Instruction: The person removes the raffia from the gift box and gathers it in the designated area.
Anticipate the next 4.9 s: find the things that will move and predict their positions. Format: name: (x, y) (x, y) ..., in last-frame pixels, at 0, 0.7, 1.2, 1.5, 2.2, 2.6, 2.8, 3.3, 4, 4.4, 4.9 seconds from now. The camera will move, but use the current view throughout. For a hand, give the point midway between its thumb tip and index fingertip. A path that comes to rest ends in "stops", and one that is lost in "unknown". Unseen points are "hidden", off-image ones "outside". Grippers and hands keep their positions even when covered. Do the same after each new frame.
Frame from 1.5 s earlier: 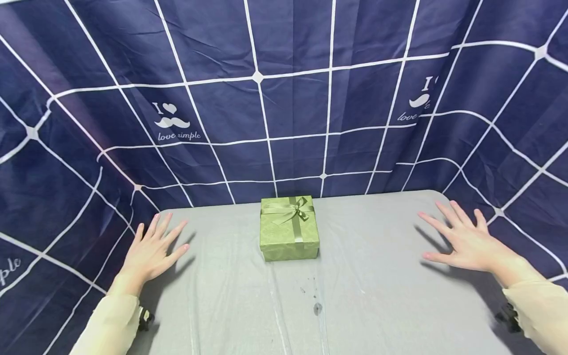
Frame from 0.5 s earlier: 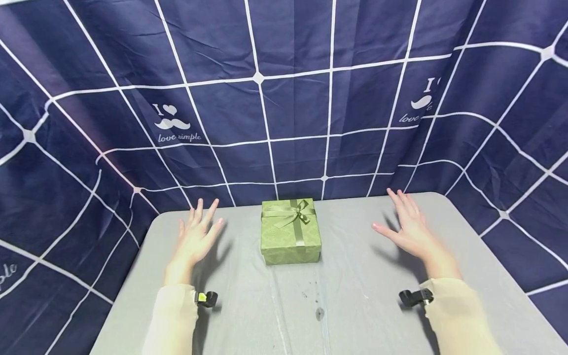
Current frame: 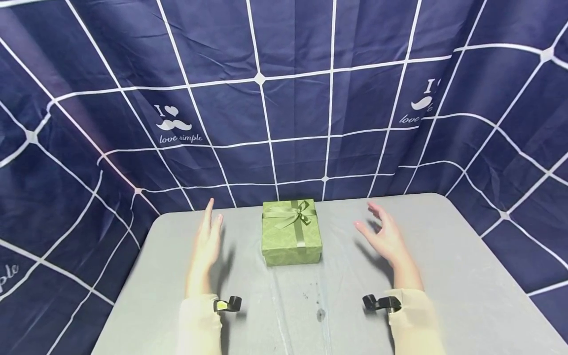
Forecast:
green gift box lid with ribbon bow: (291, 225) (291, 225) (291, 225) (291, 225) (296, 223) (301, 220) (301, 220) (301, 219) (300, 215) (299, 211) (298, 210)
green gift box base: (293, 253) (293, 253) (293, 253) (293, 253) (298, 252) (302, 249) stops
left hand: (222, 207) (248, 207) (261, 212) (266, 220) (278, 224) (283, 222) (283, 222) (283, 220) (281, 217) (278, 215) (276, 214)
right hand: (374, 213) (347, 216) (335, 218) (329, 223) (330, 222) (334, 220) (335, 220) (335, 219) (335, 214) stops

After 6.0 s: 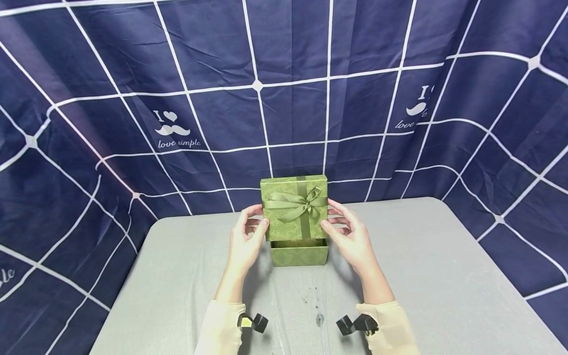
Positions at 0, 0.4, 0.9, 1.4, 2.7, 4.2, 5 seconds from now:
left hand: (273, 215) (273, 213) (273, 212) (270, 211) (271, 215) (272, 215) (262, 207)

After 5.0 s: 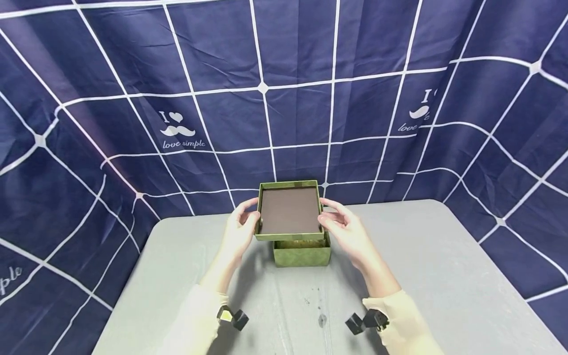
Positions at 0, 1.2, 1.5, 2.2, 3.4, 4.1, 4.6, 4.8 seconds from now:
green gift box lid with ribbon bow: (289, 210) (231, 223) (222, 230) (220, 237) (222, 240) stops
left hand: (266, 208) (206, 221) (201, 226) (199, 239) (201, 243) (205, 226) (234, 211) (248, 211)
right hand: (329, 209) (263, 227) (253, 233) (250, 239) (250, 241) (245, 234) (277, 215) (291, 215)

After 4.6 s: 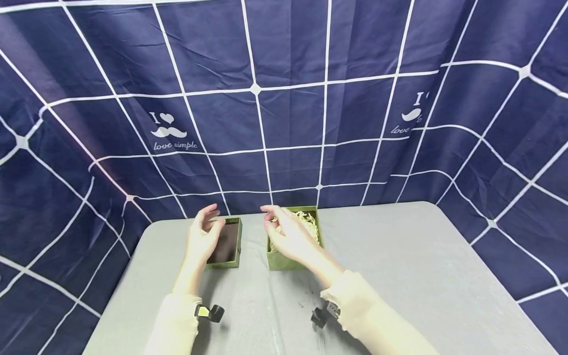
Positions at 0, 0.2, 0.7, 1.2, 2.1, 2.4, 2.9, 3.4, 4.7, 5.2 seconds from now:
bunch of pale yellow raffia: (302, 227) (302, 227) (302, 227) (302, 227) (302, 227) (302, 227) (288, 232) (286, 232) (282, 234) (281, 235)
left hand: (226, 213) (241, 213) (267, 223) (278, 233) stops
right hand: (270, 218) (284, 217) (305, 222) (309, 223) (302, 228) (299, 230) (293, 232) (288, 236) stops

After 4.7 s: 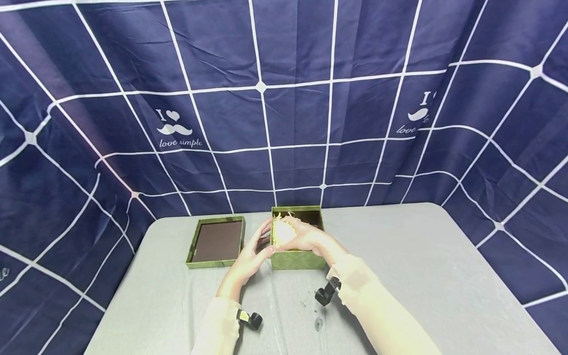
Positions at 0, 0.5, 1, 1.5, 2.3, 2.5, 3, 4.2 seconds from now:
bunch of pale yellow raffia: (287, 231) (287, 231) (287, 231) (293, 227) (302, 218) (304, 210) (315, 201) (365, 193)
right hand: (287, 236) (289, 238) (292, 233) (301, 224) (308, 209) (311, 202) (325, 192) (378, 186)

